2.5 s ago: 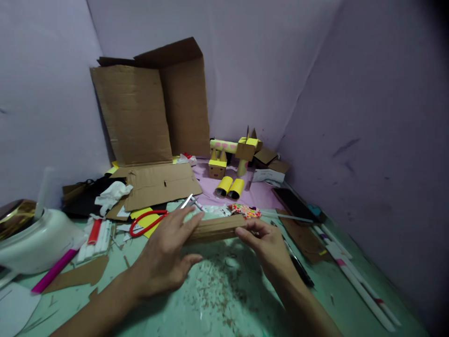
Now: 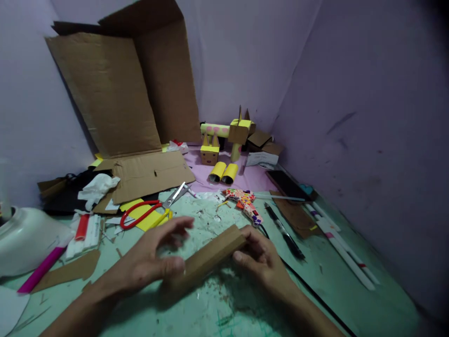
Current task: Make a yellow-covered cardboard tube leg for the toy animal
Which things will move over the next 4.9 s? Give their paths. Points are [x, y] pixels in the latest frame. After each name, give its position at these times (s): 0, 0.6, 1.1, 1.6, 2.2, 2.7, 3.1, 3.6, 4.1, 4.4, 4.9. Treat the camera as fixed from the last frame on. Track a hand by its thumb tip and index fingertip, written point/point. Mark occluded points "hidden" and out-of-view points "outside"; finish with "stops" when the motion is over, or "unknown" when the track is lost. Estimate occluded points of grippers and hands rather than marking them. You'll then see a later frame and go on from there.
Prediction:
long brown cardboard tube: [203, 262] [206, 231] [222, 215] [205, 213] [199, 206] [186, 208] [172, 208] [173, 201] [183, 193] [185, 196] [191, 197]
short yellow-covered tube: [230, 173] [230, 173] [230, 173] [230, 173] [230, 173] [230, 173] [230, 173] [231, 170] [219, 222] [221, 213] [220, 213]
left hand: [187, 255]/[190, 220] [214, 262]/[221, 240] unknown
right hand: [233, 250]/[238, 249] [182, 263]/[192, 221] [222, 217]/[217, 209] [228, 197]/[228, 197] [229, 192]/[224, 196] [211, 208]/[209, 206] [235, 157]/[236, 157] [226, 159]/[226, 159] [209, 220]/[215, 207] [214, 222]/[216, 206] [213, 222]/[215, 204]

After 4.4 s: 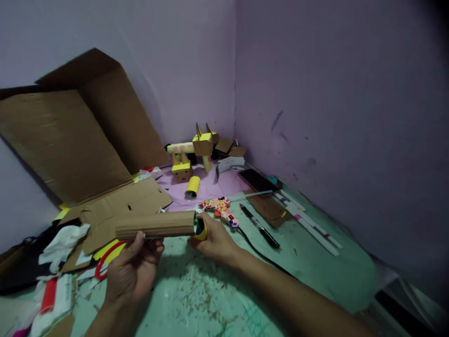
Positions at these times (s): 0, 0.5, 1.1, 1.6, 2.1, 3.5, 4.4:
long brown cardboard tube: [156, 226] [164, 224] [164, 224] [169, 224] [183, 218] [167, 221] [172, 249]
short yellow-covered tube: [201, 229] [200, 229] [203, 225] [203, 240] [203, 240] [199, 227] [214, 183]
left hand: [145, 234]/[144, 228] [157, 234]/[156, 224] [155, 234]/[157, 222] [163, 231]/[157, 225] [135, 245]/[138, 229] [143, 235]/[142, 230] unknown
right hand: [193, 241]/[191, 225] [192, 241]/[191, 223] [189, 237]/[196, 202] [194, 232]/[190, 208] [197, 227]/[200, 207] [193, 233]/[193, 203] [156, 289]/[150, 216]

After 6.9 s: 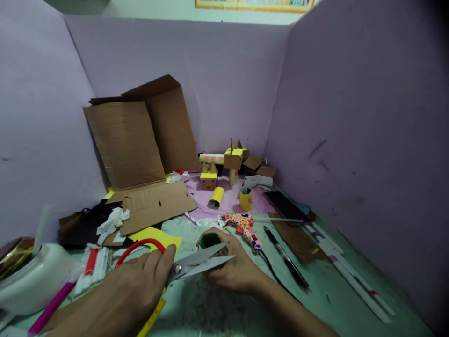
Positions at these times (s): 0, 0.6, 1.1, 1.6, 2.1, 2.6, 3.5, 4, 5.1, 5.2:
long brown cardboard tube: [212, 253] [225, 242] [212, 249] [198, 247] [189, 226] [165, 211] [159, 211] hidden [158, 211] [159, 210]
short yellow-covered tube: [216, 198] [216, 198] [216, 198] [216, 198] [216, 198] [215, 202] [190, 236] stops
red and yellow handled scissors: [168, 271] [156, 233] stops
cardboard animal head with yellow top: [208, 180] [208, 180] [208, 180] [208, 180] [208, 180] [208, 180] [205, 175] [206, 181] [245, 176] [245, 178]
left hand: [155, 269]/[175, 252] [155, 233]/[158, 227] [178, 241]/[177, 227] [191, 265]/[195, 236] [172, 234]/[172, 221] [152, 222]/[149, 213] [147, 222]/[141, 216] unknown
right hand: [206, 269]/[202, 253] [210, 249]/[213, 232] [215, 238]/[209, 223] [212, 229]/[214, 222] [222, 204]/[224, 203] [210, 186]/[214, 183] [201, 173]/[207, 171] [201, 177]/[210, 170] [249, 180]/[243, 158] [249, 182]/[244, 160]

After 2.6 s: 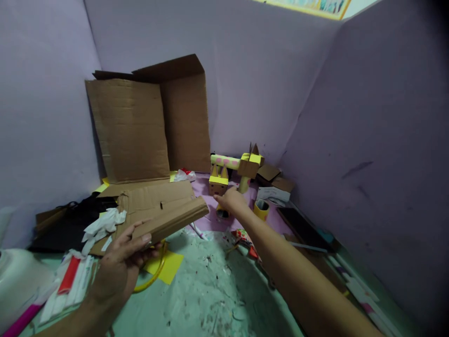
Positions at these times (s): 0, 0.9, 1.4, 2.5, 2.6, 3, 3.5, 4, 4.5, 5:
long brown cardboard tube: [170, 222] [162, 220] hidden [162, 220] [163, 220] [168, 223] [172, 241] [184, 225] [196, 210] [207, 196]
short yellow-covered tube: [223, 211] [197, 255] [197, 255] [197, 255] [197, 255] [197, 255] [198, 256] [233, 202] [231, 208] [231, 208]
cardboard animal head with yellow top: [218, 184] [216, 178] [217, 186] [269, 189] [269, 191] [268, 195] stops
left hand: [155, 237]/[150, 221] [147, 235]/[140, 223] unknown
right hand: [221, 192]/[225, 189] [211, 176]/[217, 173] [212, 181]/[222, 174] [275, 195]/[267, 167] [275, 197]/[267, 170] [274, 201]/[267, 174] stops

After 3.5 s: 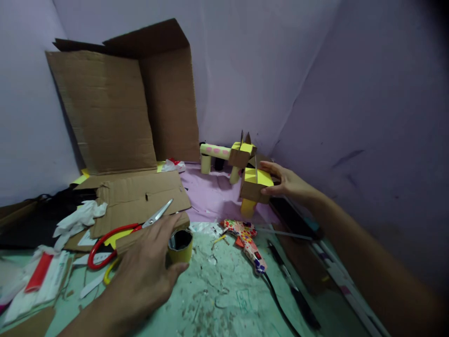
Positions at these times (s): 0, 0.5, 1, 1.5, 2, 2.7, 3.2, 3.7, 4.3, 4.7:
long brown cardboard tube: [151, 235] [165, 218] [178, 202] [190, 187] [220, 180] [219, 181] stops
short yellow-covered tube: [180, 249] [221, 193] [219, 198] stops
left hand: [176, 258]/[179, 219] [222, 195]/[226, 177] [207, 214]/[210, 180] [189, 194]/[207, 187] [216, 187]/[226, 183] [218, 190]/[230, 182] [219, 192]/[230, 187] [221, 194]/[232, 183] [188, 176]/[188, 167] [196, 183]/[191, 173]

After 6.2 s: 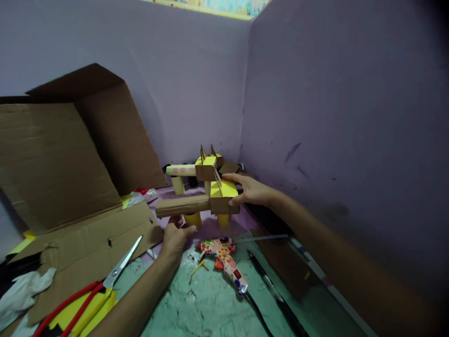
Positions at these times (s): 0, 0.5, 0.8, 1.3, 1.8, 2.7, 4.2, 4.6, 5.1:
long brown cardboard tube: [183, 205] [184, 205] [178, 206] [168, 207] [168, 208] [181, 206] stops
short yellow-covered tube: [193, 220] [193, 219] [188, 221] [177, 224] stops
left hand: [189, 213]/[187, 210] [193, 211]/[191, 209] [189, 213]/[186, 210] [178, 214]/[177, 212] [162, 226]/[173, 198] [176, 216]/[188, 201] [171, 207]/[175, 197] stops

